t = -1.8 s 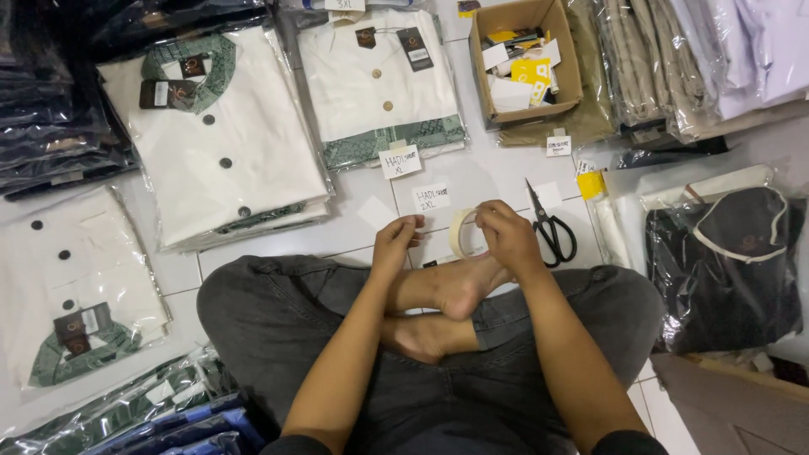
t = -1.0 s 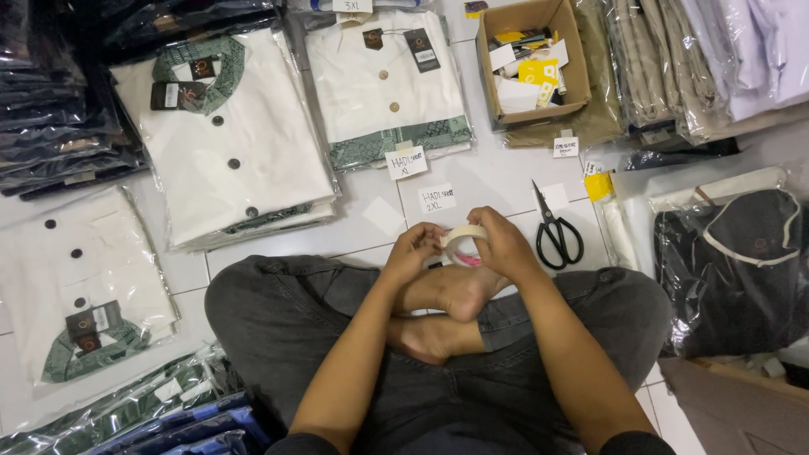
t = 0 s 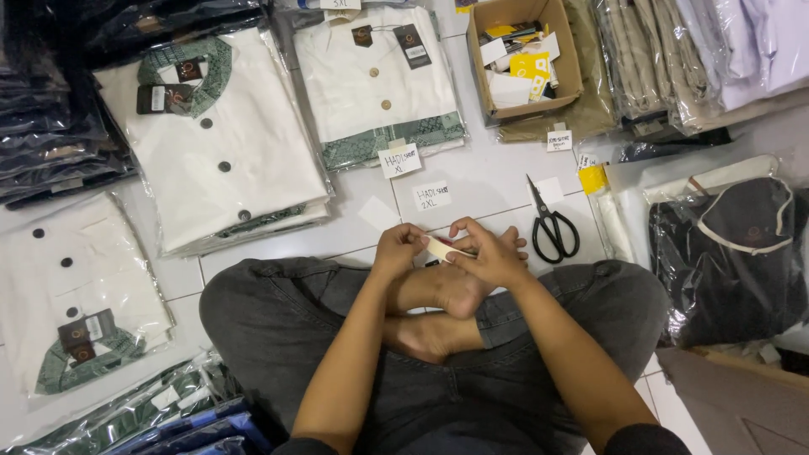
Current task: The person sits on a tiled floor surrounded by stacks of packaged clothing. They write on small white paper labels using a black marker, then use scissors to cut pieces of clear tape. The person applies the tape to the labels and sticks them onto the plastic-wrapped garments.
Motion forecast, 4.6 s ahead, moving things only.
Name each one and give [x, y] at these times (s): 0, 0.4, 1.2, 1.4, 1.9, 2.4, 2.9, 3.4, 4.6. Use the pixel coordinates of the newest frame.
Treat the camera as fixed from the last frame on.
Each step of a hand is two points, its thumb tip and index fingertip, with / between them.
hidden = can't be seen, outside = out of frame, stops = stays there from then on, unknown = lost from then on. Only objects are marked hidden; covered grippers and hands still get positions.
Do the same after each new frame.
roll of tape: [449, 250] [444, 246] [453, 250] [457, 252] [460, 255] [462, 258] [457, 255] [448, 249] [429, 251]
black scissors: [547, 224] [547, 224] [544, 210] [531, 223] [522, 246] [514, 246] [534, 224] [527, 209] [530, 215]
short piece of tape: hidden hidden hidden hidden hidden hidden [435, 226] [427, 216] [429, 176]
left hand: [425, 243]/[425, 238] [422, 235]/[421, 234] [451, 257]/[428, 228] [457, 261]/[437, 230] [466, 272]/[451, 240] [467, 273]/[455, 241] [462, 260]/[434, 223] [440, 238]/[419, 213] [425, 182]/[424, 176]
right hand: [454, 256]/[454, 234] [441, 256]/[449, 236] [547, 221]/[548, 205] [537, 239]/[524, 210] [533, 270]/[517, 239] [520, 263]/[504, 236] [542, 243]/[531, 218] [510, 210]/[519, 192] [436, 177]/[437, 174]

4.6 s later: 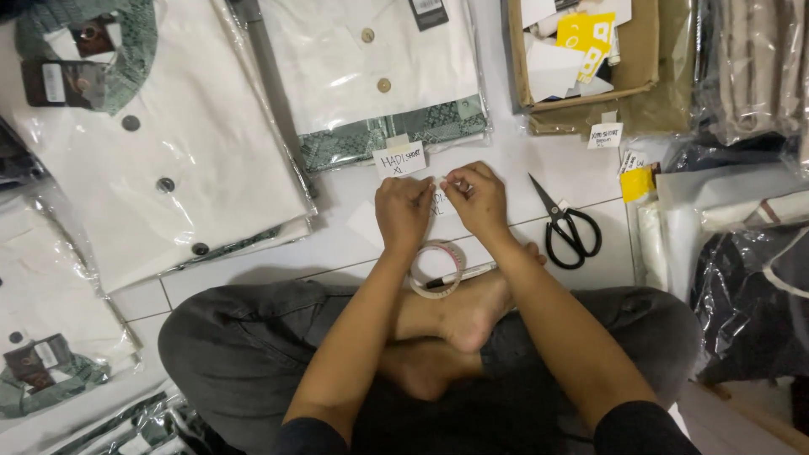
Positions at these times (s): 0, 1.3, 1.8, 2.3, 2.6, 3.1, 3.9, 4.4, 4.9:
roll of tape: [435, 269] [435, 269] [435, 269] [435, 269] [435, 269] [435, 269] [438, 266] [468, 235] [481, 240]
white paper label reading HADI SHORT 2XL: [439, 205] [260, 264] [226, 260] [212, 267] [214, 264] stops
short piece of tape: [439, 182] [253, 238] hidden hidden hidden hidden hidden [213, 243] [213, 243]
left hand: [433, 189]/[432, 182] [220, 265]/[191, 237] [180, 251]/[90, 257] [162, 250]/[101, 256] [170, 246]/[103, 254] [164, 250]/[102, 253] [191, 249]/[153, 239] [316, 268]/[311, 240] [396, 280]/[389, 245]
right hand: [447, 182]/[449, 180] [254, 254]/[276, 222] [209, 250]/[230, 234] [197, 273]/[172, 257] [194, 278]/[169, 256] [198, 281]/[174, 259] [448, 306]/[446, 297] [451, 279]/[458, 256] [553, 246]/[587, 225]

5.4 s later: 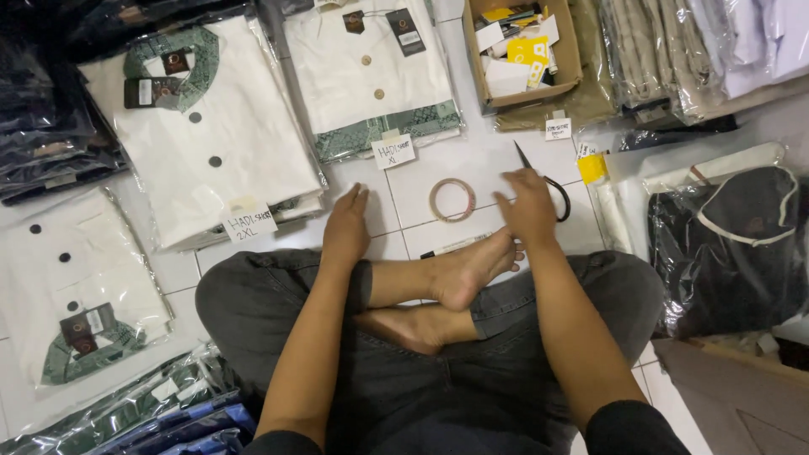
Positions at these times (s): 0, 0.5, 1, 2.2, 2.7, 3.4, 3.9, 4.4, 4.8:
roll of tape: [451, 200] [474, 174] [489, 160] stops
small white paper label: [372, 212] [390, 215] [398, 208] [411, 198] stops
white-barreled marker: [455, 246] [455, 246] [441, 253] [421, 231] [459, 189] [462, 200] [455, 205] [450, 207] [448, 205]
black marker cap: [427, 255] [427, 255] [424, 259] hidden [390, 223] [421, 226] stops
left hand: [360, 223]/[364, 193] [371, 234]/[382, 207] [382, 235]/[386, 207] [422, 232]/[405, 238] [377, 206]/[390, 210] [420, 234]/[416, 221] [417, 232]/[414, 222] stops
right hand: [497, 197]/[502, 176] [483, 197]/[488, 183] [451, 253]/[444, 245] [424, 234]/[421, 225] [460, 198]/[460, 187] [472, 192]/[471, 189] [463, 197]/[464, 194] [453, 200]/[455, 190] [451, 197]/[451, 191]

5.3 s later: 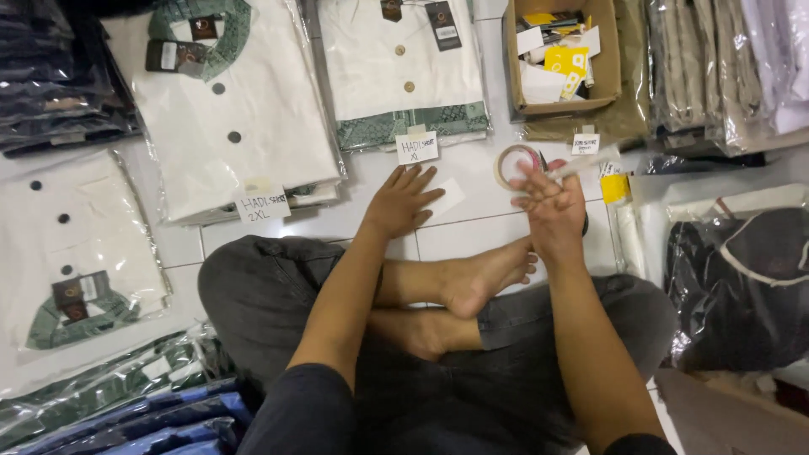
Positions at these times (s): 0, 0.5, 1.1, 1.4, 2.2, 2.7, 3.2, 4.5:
small white paper label: [446, 196] [442, 191] [444, 165] [441, 169] [439, 183] stops
white-barreled marker: [573, 166] [472, 193] [470, 176] [464, 178] [477, 164] stops
black marker cap: [458, 226] [482, 229] [471, 211] [471, 213] [513, 160] [503, 155] stops
left hand: [429, 212]/[438, 192] [422, 202]/[450, 181] [423, 214]/[435, 174] [421, 210]/[435, 169] [418, 213]/[430, 178] stops
right hand: [546, 198]/[553, 173] [451, 192]/[454, 177] [456, 167]/[458, 161] [456, 163]/[453, 164] [449, 170]/[447, 162] [441, 166]/[444, 168] [437, 167]/[445, 171] [438, 168]/[449, 174]

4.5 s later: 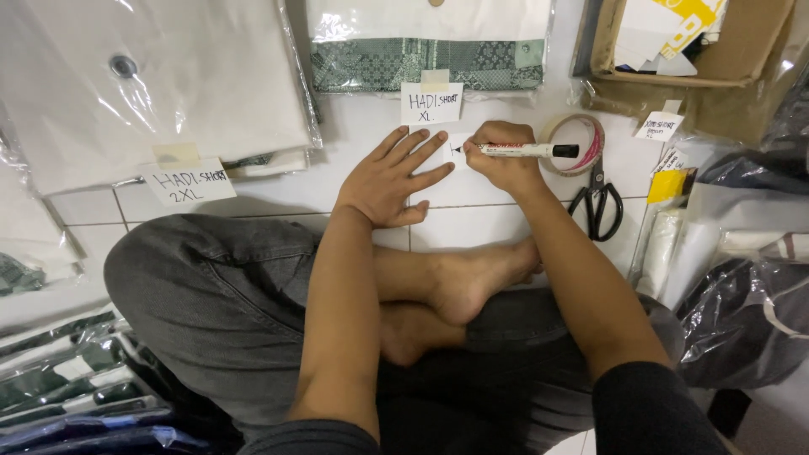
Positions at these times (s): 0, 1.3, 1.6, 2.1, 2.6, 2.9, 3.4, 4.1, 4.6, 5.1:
white-barreled marker: [513, 149] [528, 161] [519, 155] [516, 154] [518, 153] [515, 156] [521, 155] [529, 150] stops
black marker cap: [565, 150] [580, 171] [570, 161] [565, 162] [570, 157] [565, 161] [573, 157] stops
right hand: [465, 143]/[479, 154] [483, 149]/[488, 152] [472, 147]/[480, 155] [469, 142]/[478, 156] [471, 144]/[483, 159] [470, 145]/[483, 159] [473, 147]/[487, 161] [481, 142]/[495, 158] stops

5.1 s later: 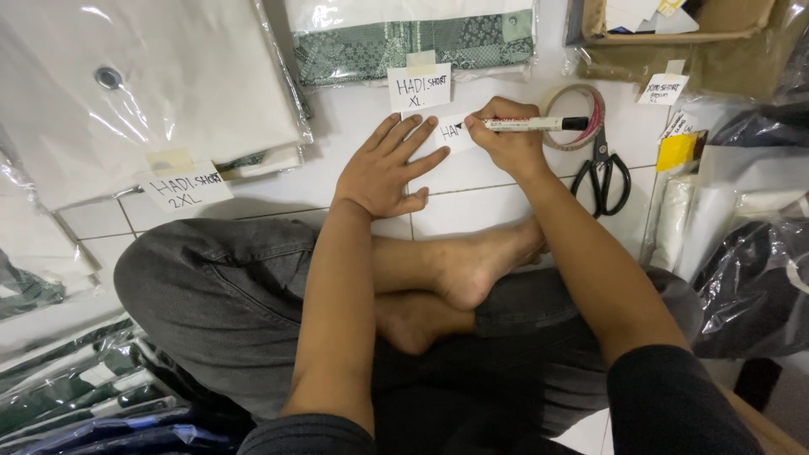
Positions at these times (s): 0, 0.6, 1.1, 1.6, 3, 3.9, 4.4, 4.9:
white-barreled marker: [521, 124] [522, 130] [541, 127] [533, 124] [529, 124] [528, 130] [539, 125] [536, 134]
black marker cap: [574, 123] [573, 129] [600, 130] [587, 122] [584, 121] [578, 123] [596, 120] [587, 134]
right hand: [472, 122]/[485, 134] [470, 125]/[486, 136] [490, 120]/[501, 132] [484, 119]/[494, 131] [482, 121]/[491, 133] [479, 129]/[493, 137] [489, 125]/[499, 132] [488, 129]/[498, 137]

